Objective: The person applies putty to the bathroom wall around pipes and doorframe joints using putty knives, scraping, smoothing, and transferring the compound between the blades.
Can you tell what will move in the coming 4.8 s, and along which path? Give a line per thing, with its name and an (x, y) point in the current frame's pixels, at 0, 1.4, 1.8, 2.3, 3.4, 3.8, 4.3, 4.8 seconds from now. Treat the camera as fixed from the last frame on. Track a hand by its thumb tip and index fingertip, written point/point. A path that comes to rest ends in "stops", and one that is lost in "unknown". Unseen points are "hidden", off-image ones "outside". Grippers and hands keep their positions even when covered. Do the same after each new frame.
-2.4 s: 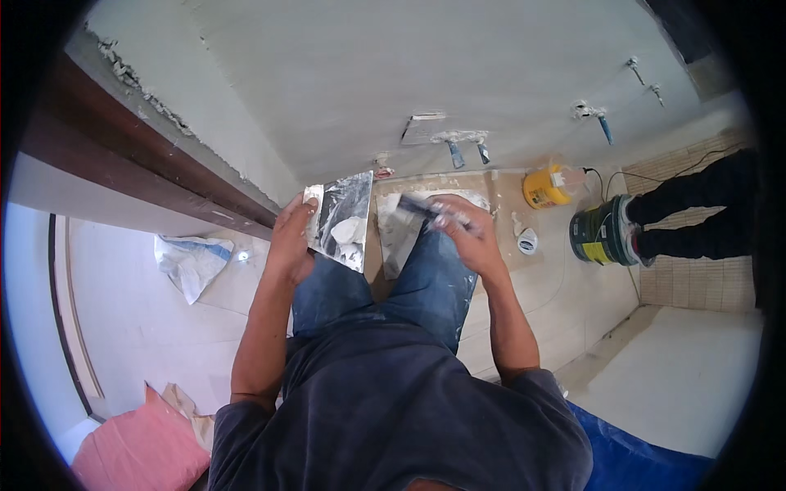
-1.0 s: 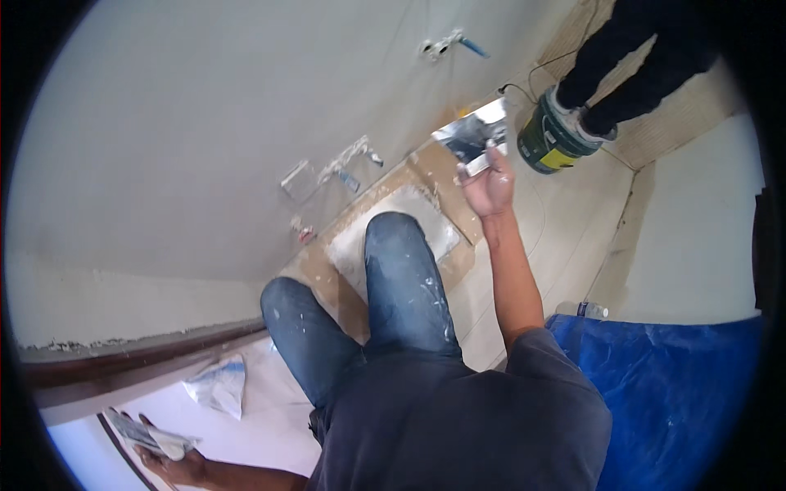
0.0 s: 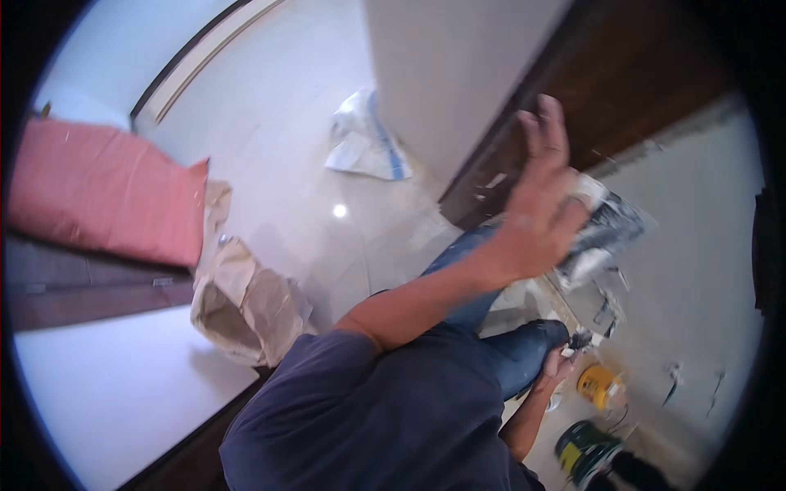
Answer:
wide metal putty knife: (602, 231) (504, 148) (462, 114) (469, 119) (463, 109) (446, 98) (456, 115) (433, 98)
shiny metal putty knife: (578, 340) (551, 378) (556, 395) (557, 359) (653, 386) (669, 370) (680, 353) (676, 375)
left hand: (579, 197)/(575, 190) (499, 143)/(490, 100) (471, 107)/(458, 73) (485, 118)/(444, 69) (450, 91)/(447, 70) (429, 78)/(426, 61) (435, 90)/(413, 60) (411, 87)/(412, 66)
right hand: (579, 345)/(583, 333) (554, 394)/(562, 374) (548, 404)/(557, 396) (558, 370)/(559, 356) (652, 393)/(655, 387) (672, 385)/(673, 379) (691, 361)/(691, 356) (679, 381)/(678, 374)

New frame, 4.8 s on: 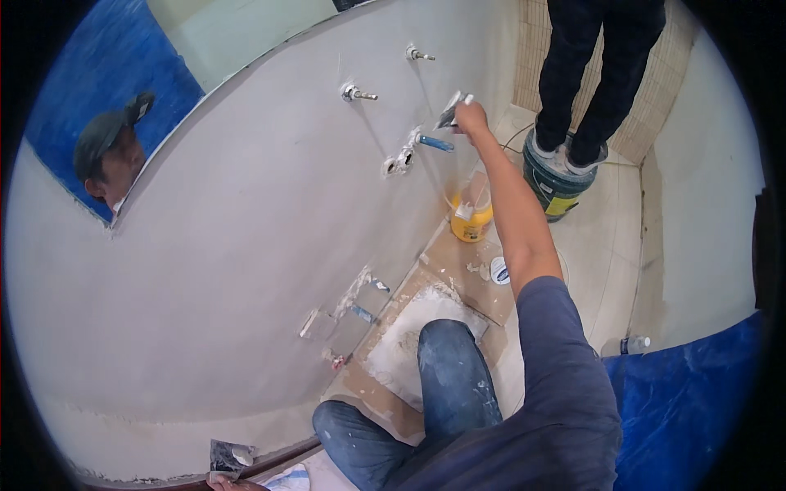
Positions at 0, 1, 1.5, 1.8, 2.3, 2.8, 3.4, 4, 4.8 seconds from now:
wide metal putty knife: (230, 458) (241, 445) (236, 454) (231, 454) (235, 450) (230, 455) (229, 457) (234, 446) (237, 444)
shiny metal putty knife: (452, 110) (470, 107) (452, 88) (445, 106) (432, 91) (444, 97) (443, 94) (438, 107) (463, 75)
left hand: (223, 475)/(207, 471) (221, 463)/(212, 453) (228, 473)/(215, 466) (223, 475)/(210, 467) (223, 470)/(212, 461) (215, 473)/(202, 467) (212, 478)/(198, 472) (213, 471)/(213, 467) (220, 469)/(216, 460)
right hand: (458, 102)/(451, 107) (474, 105)/(473, 110) (461, 77)/(457, 84) (446, 99)/(449, 102) (427, 102)/(432, 98) (446, 102)/(450, 100) (440, 99)/(444, 97) (436, 117)/(432, 95) (462, 79)/(463, 74)

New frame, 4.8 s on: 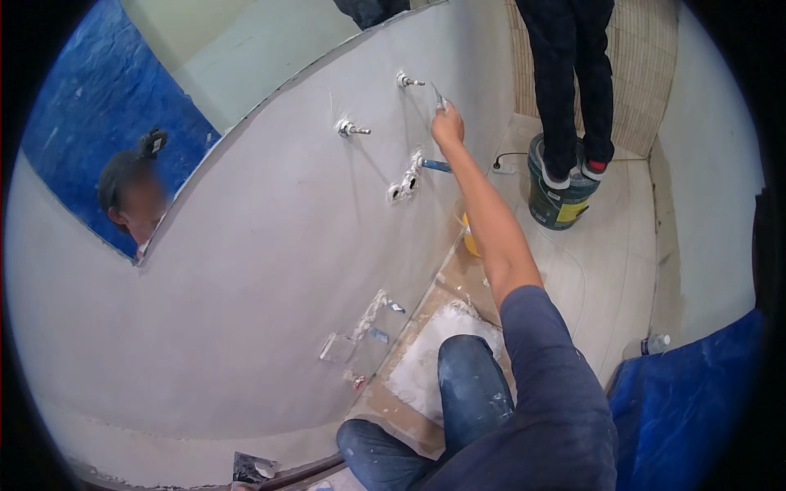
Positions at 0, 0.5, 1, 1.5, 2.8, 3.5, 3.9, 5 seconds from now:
shiny metal putty knife: (438, 98) (383, 137) (405, 117) (419, 157) (410, 156) (401, 136) (396, 189) (437, 115)
left hand: outside/(234, 485) outside/(234, 488) outside outside/(229, 483) outside/(239, 486) outside/(239, 484) outside/(237, 481) (245, 490)/(232, 482)
right hand: (438, 103)/(439, 98) (398, 146)/(391, 130) (406, 133)/(405, 116) (430, 141)/(422, 144) (415, 129)/(407, 131) (395, 150)/(400, 133) (393, 197)/(394, 179) (439, 115)/(442, 113)

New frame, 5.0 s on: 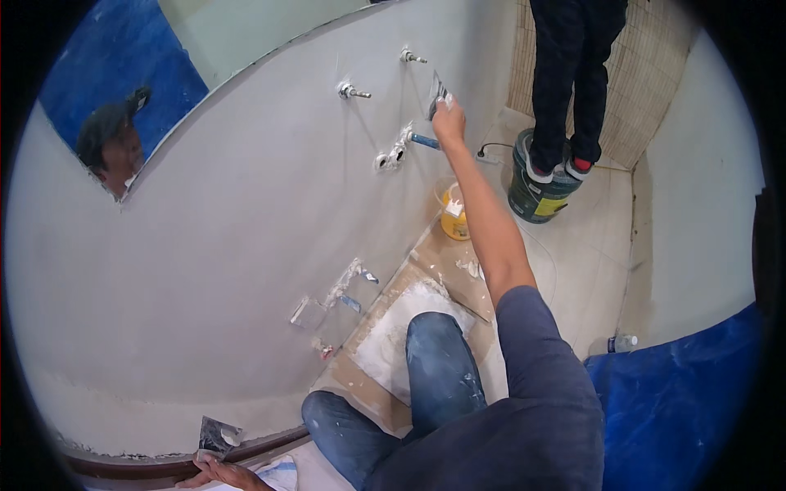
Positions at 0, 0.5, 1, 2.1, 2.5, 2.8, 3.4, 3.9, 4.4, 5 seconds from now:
wide metal putty knife: (219, 436) (219, 439) (221, 443) (225, 438) (223, 433) (224, 432) (223, 428) (289, 422) (296, 403) (323, 386)
shiny metal putty knife: (440, 95) (438, 96) (421, 101) (428, 95) (372, 131) (422, 133) (344, 161) (345, 333) (321, 397) (340, 381)
left hand: (210, 457)/(198, 449) (209, 459)/(194, 455) (211, 465)/(202, 455) (209, 460)/(211, 453) (214, 457)/(209, 448) (208, 459)/(204, 447) (211, 450)/(202, 443) (271, 437)/(268, 421) (281, 413)/(284, 400) (296, 366)/(294, 358)
right hand: (441, 95)/(444, 93) (436, 100)/(437, 97) (426, 95)/(425, 97) (426, 97)/(429, 94) (375, 142)/(383, 129) (421, 133)/(423, 121) (352, 181)/(352, 158) (365, 331)/(350, 320) (354, 402)/(323, 408) (345, 384)/(334, 373)

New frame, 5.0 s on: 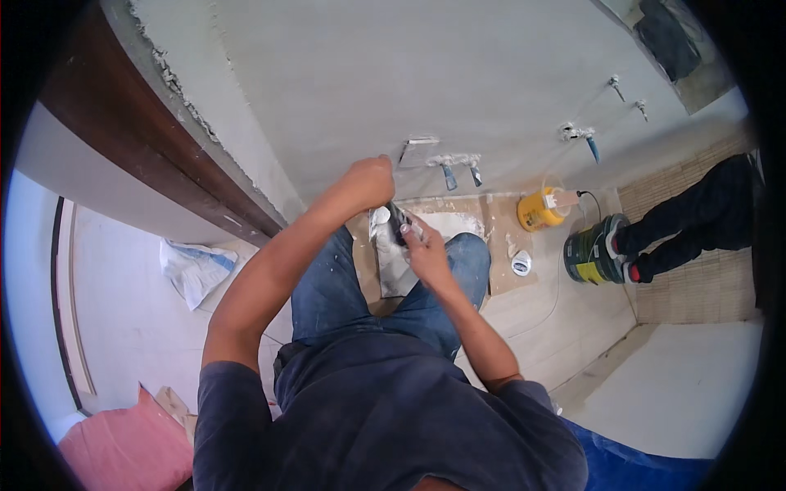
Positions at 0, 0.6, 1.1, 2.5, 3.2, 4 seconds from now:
wide metal putty knife: (382, 212) (344, 168) (189, 127) (162, 142) (162, 142) hidden
shiny metal putty knife: (400, 222) (422, 218) (638, 118) (600, 107) (640, 72) (613, 101)
left hand: (382, 175)/(380, 168) (329, 147)/(328, 135) (139, 138)/(143, 122) (126, 160)/(127, 141) (128, 154)/(135, 144) unknown
right hand: (404, 228)/(401, 211) (449, 216)/(430, 203) (655, 126)/(649, 115) (594, 126)/(601, 104) (643, 93)/(634, 67) (607, 120)/(607, 96)

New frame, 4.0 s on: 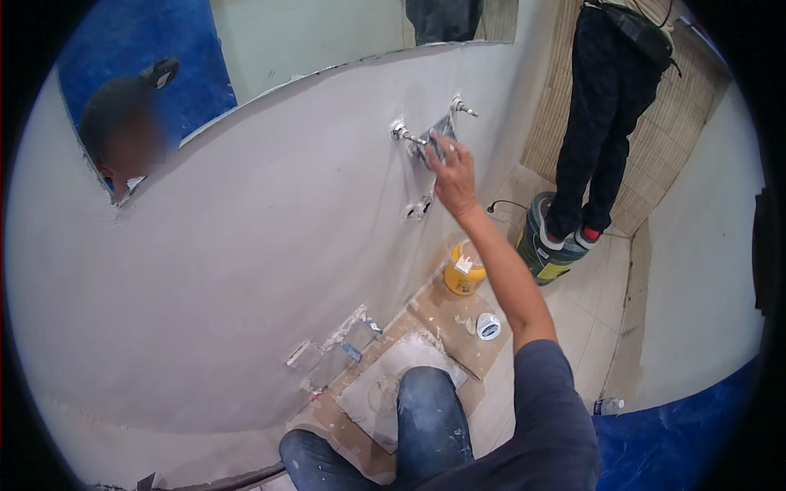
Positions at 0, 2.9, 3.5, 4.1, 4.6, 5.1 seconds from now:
shiny metal putty knife: (434, 139) (436, 148) (436, 99) (460, 121) (441, 146) (423, 135)
right hand: (445, 163)/(422, 142) (444, 171)/(421, 151) (448, 118)/(445, 90) (457, 134)/(455, 107) (450, 153)/(435, 128) (441, 148)/(435, 120)

